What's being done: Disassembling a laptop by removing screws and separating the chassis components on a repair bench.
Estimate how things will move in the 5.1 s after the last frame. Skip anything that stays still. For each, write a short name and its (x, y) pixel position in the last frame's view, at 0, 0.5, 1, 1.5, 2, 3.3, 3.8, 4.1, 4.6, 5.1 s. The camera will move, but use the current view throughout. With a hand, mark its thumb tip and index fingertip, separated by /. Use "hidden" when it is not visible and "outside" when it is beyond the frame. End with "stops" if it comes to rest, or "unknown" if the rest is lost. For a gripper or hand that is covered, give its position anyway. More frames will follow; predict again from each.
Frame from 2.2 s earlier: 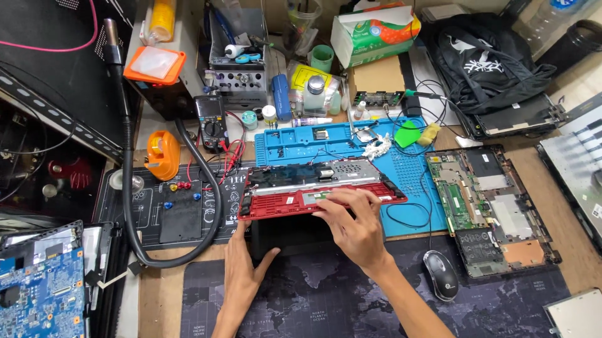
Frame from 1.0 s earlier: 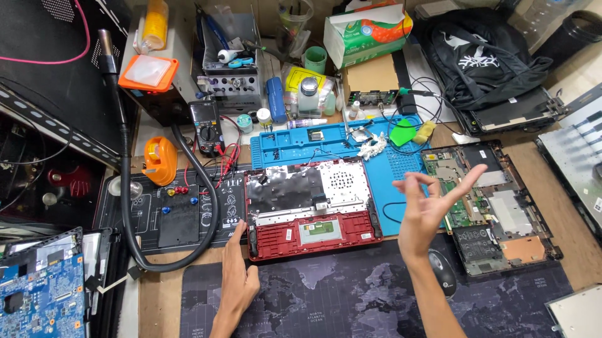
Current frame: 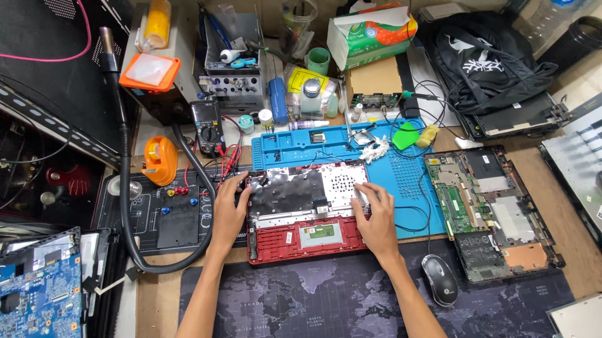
left hand: (250, 188)/(248, 173) (251, 173)/(253, 173) (258, 166)/(259, 155) (360, 168)/(353, 160) (356, 161)/(351, 165) (345, 176)/(346, 159) (252, 224)/(248, 207) (281, 263)/(257, 223) (279, 264)/(247, 221) (254, 252)/(238, 217)
right hand: (353, 201)/(355, 187) (354, 200)/(355, 186) (353, 199)/(354, 187) (355, 197)/(356, 187) (356, 196)/(356, 187) (357, 197)/(357, 187) (355, 202)/(356, 191) (325, 239)/(328, 219) (311, 262)/(310, 241) (310, 259)/(310, 240)

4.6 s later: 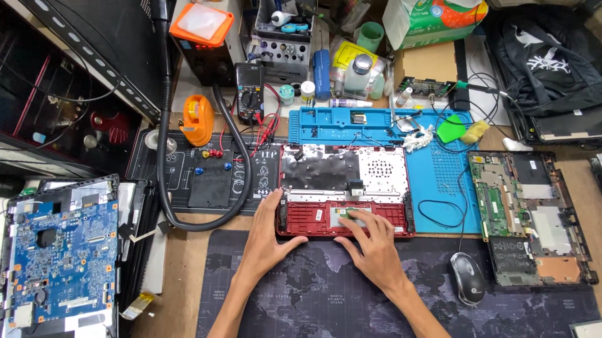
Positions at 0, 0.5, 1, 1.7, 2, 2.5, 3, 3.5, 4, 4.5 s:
red laptop palmrest with keyboard backplate: (344, 191) (344, 190) (350, 182) (347, 185) (347, 185) (347, 185) (353, 168) (356, 176) (344, 207) (346, 212)
left hand: (307, 238)/(281, 191) (289, 222)/(274, 186) (272, 171)/(272, 158) (292, 138)/(291, 144) (284, 134)/(290, 143) (293, 126)/(297, 125) (275, 172)/(275, 147) (273, 173)/(272, 151) (312, 243)/(322, 231) (292, 240)/(285, 241)
right hand: (338, 241)/(340, 221) (338, 238)/(341, 219) (342, 219)/(345, 203) (335, 231)/(341, 215) (337, 231)/(341, 215) (337, 230)/(341, 215) (353, 184)/(355, 178) (348, 183)/(354, 178) (329, 257)/(336, 240) (384, 224)/(378, 209)

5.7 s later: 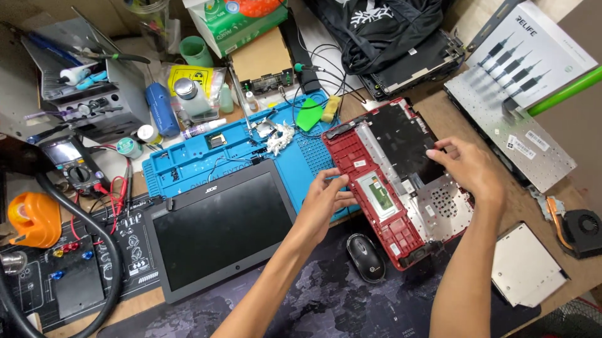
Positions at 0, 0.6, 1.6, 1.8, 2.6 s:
red laptop palmrest with keyboard backplate: (400, 181) (406, 170) (399, 183) stops
black Acer laptop screen assembly: (223, 228) (223, 228) (223, 228) (199, 245) (166, 264)
left hand: (346, 174)/(343, 169) (359, 177)/(348, 161) (236, 252)/(230, 227) (234, 280)/(229, 258) (195, 288)/(194, 282)
right hand: (429, 153)/(434, 149) (439, 147)/(445, 146) (246, 261)/(238, 247) (245, 288)/(236, 268) (242, 265)/(226, 257)

